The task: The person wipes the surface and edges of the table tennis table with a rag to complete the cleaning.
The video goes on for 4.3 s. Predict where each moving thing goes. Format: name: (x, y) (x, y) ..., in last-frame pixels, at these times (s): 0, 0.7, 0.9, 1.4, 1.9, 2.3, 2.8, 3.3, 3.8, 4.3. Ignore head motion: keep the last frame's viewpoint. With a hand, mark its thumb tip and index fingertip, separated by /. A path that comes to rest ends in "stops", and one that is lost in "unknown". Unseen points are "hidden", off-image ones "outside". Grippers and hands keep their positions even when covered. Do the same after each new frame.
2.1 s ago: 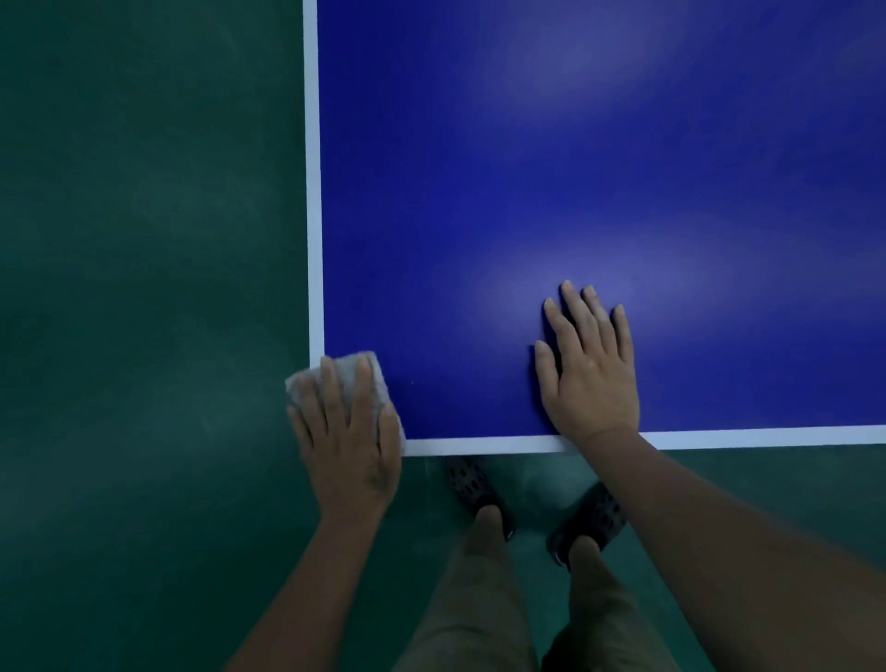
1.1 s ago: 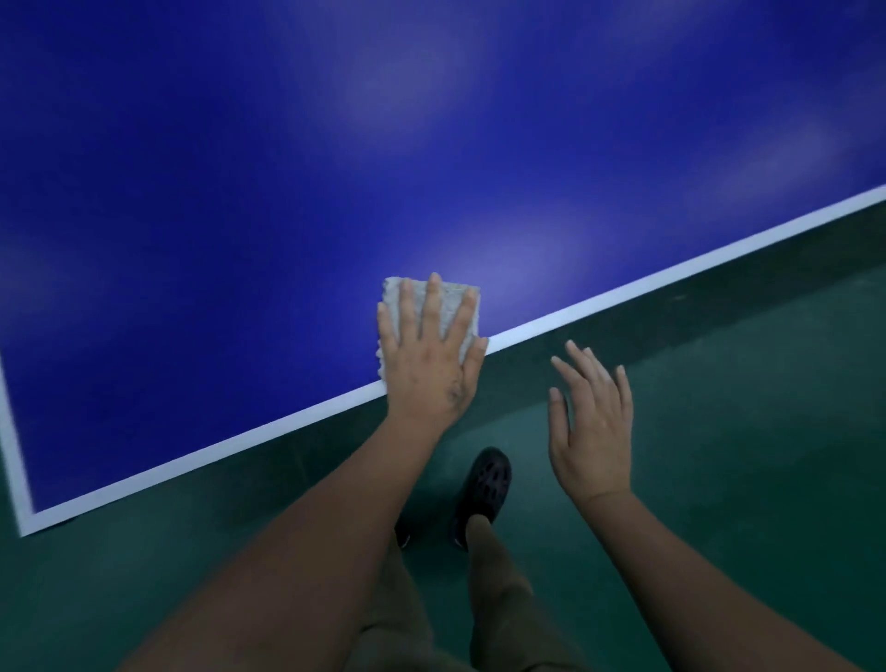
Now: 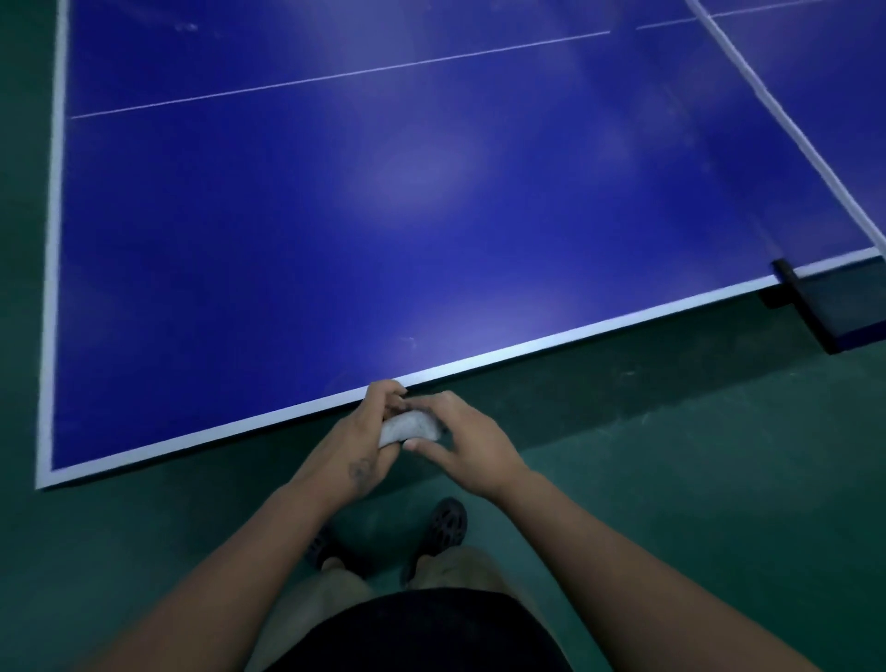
small light gray rag: (408, 428) (225, 505) (121, 554) outside outside outside outside outside outside outside
left hand: (402, 440)/(404, 393) (167, 578)/(151, 541) (58, 655)/(45, 616) outside outside outside outside outside outside outside
right hand: (408, 441)/(408, 400) (247, 520)/(254, 494) (152, 565)/(149, 541) outside outside outside outside outside outside outside

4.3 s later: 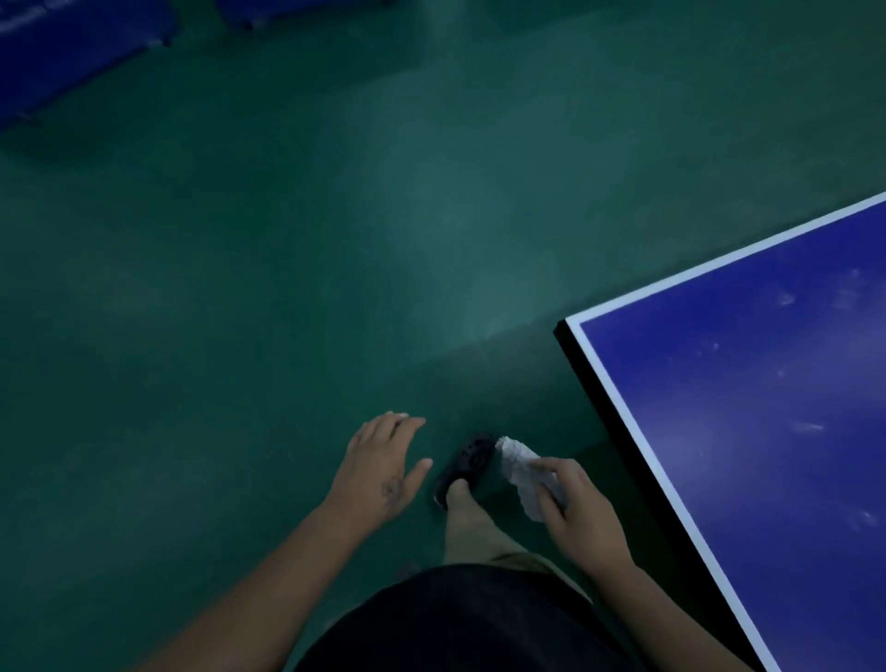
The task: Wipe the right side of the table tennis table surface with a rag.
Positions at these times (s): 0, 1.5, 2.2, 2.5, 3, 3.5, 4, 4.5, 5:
small light gray rag: (530, 477) (636, 133) (798, 71) (848, 64) outside outside outside outside outside
left hand: (426, 457)/(417, 420) (602, 84)/(610, 82) (759, 29)/(765, 36) (852, 21)/(860, 31) outside outside outside outside outside
right hand: (539, 491)/(532, 468) (631, 140)/(639, 132) (795, 74)/(802, 72) (843, 65)/(852, 65) outside outside outside outside outside

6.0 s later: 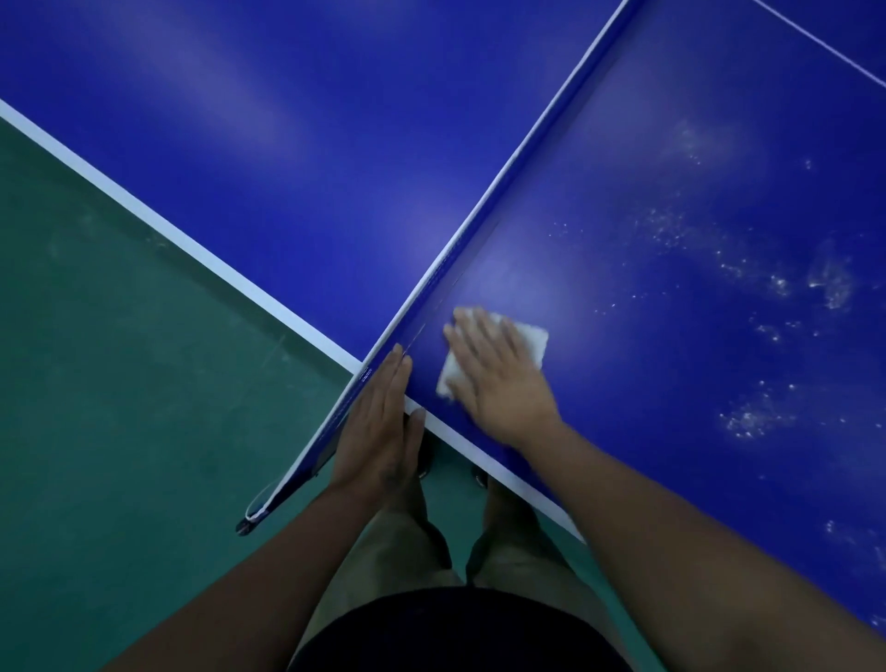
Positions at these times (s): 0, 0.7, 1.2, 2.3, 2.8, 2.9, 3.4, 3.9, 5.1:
small light gray rag: (491, 362) (542, 260) (645, 97) (687, 125) (750, 204) (692, 254) outside (806, 270) (611, 311)
left hand: (416, 407)/(402, 361) (488, 331)/(465, 286) (595, 208)/(572, 160) (580, 201)/(577, 159) (585, 200)/(579, 159) (585, 200)/(578, 160) (587, 199)/(579, 159) (587, 199)/(579, 158) (549, 254)/(550, 213)
right hand: (454, 373)/(457, 324) (501, 270)/(522, 220) (604, 103)/(633, 50) (657, 135)/(659, 87) (717, 200)/(744, 154) (658, 259)/(674, 209) (862, 152)/outside (774, 255)/(813, 225) (574, 325)/(583, 269)

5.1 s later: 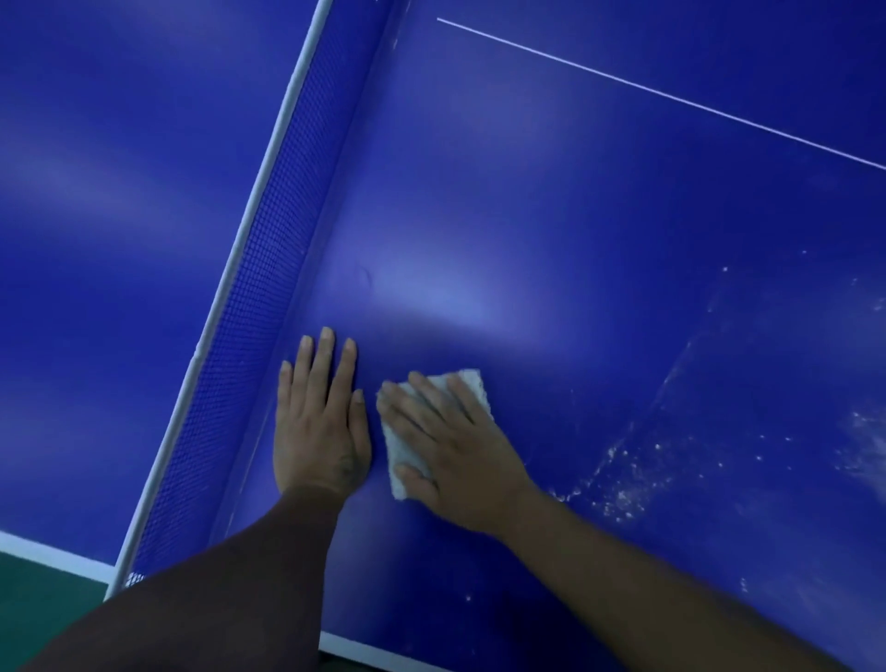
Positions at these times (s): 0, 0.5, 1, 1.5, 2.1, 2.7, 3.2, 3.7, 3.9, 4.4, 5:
small light gray rag: (439, 430) (580, 365) (571, 450) (549, 475) (415, 526) (557, 489) outside outside (520, 637) outside (377, 619)
left hand: (349, 388)/(336, 341) (348, 389)/(337, 341) (350, 395)/(338, 347) (326, 466)/(322, 412) (328, 465)/(325, 414) (328, 465)/(325, 416) (326, 486)/(321, 429) (330, 501)/(319, 442) (329, 499)/(318, 440) stops
right hand: (403, 458)/(392, 393) (539, 361)/(571, 310) (537, 438)/(579, 393) (517, 452)/(565, 415) (375, 544)/(377, 479) (520, 481)/(555, 431) outside/(499, 635) (447, 667)/(489, 623) (494, 615)/(541, 578) outside/(450, 621) (341, 613)/(369, 560)

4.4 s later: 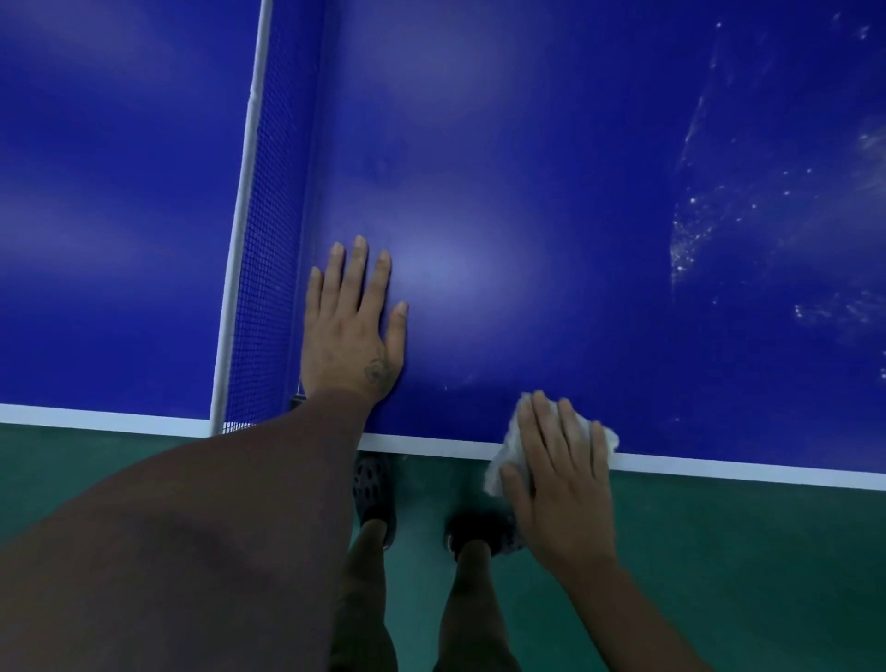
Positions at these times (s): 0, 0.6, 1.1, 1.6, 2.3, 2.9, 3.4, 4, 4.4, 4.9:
small light gray rag: (551, 452) (467, 412) (494, 346) (553, 388) (612, 135) outside (807, 124) (803, 156) (799, 1) (716, 148)
left hand: (396, 301)/(372, 248) (391, 298)/(372, 250) (391, 301)/(371, 251) (392, 301)/(372, 251) (554, 154)/(523, 128) (584, 104)/(542, 60) (588, 104)/(544, 59) (609, 129)/(559, 78) (608, 167)/(565, 113) (606, 166)/(567, 110)
right hand: (515, 459)/(535, 405) (431, 417)/(446, 361) (464, 339)/(487, 289) (524, 386)/(553, 337) (580, 142)/(588, 85) outside (777, 127)/(804, 83) (773, 154)/(802, 112) outside (678, 159)/(685, 105)

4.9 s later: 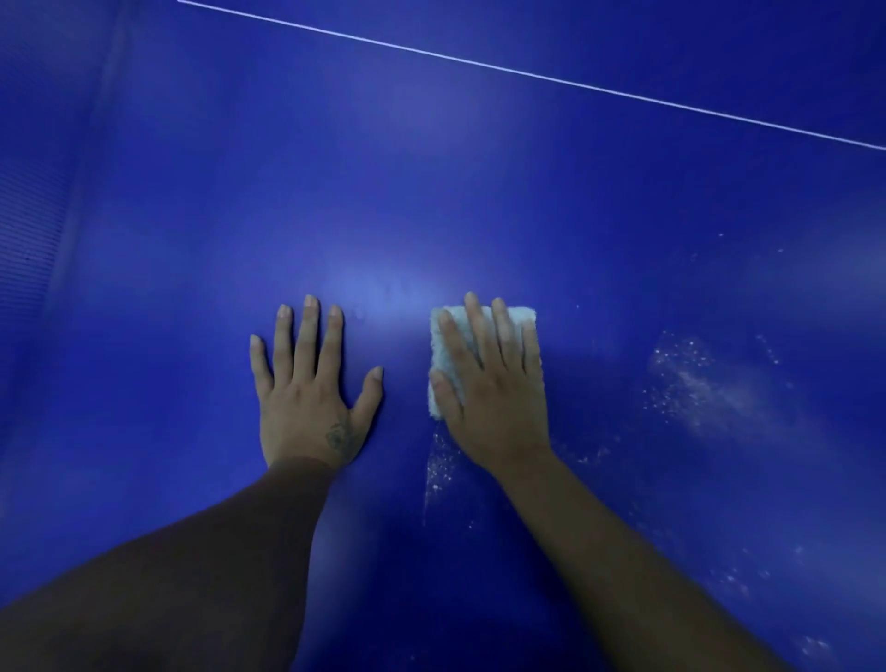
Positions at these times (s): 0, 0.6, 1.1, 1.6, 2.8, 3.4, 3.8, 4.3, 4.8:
small light gray rag: (483, 360) (584, 382) (574, 409) (503, 326) (550, 534) (530, 594) (481, 400) (421, 534) outside
left hand: (369, 366)/(323, 309) (372, 370)/(326, 312) (360, 420)/(320, 365) (355, 419)/(321, 367) (343, 427)/(319, 372) (304, 541)/(281, 480) (306, 538)/(283, 480) (306, 538)/(284, 482) (305, 545)/(286, 484)
right hand: (444, 367)/(455, 310) (551, 379)/(581, 329) (546, 408)/(568, 360) (465, 331)/(487, 276) (512, 530)/(544, 475) (500, 587)/(542, 531) (445, 400)/(481, 349) (386, 547)/(395, 484) (474, 663)/(520, 620)

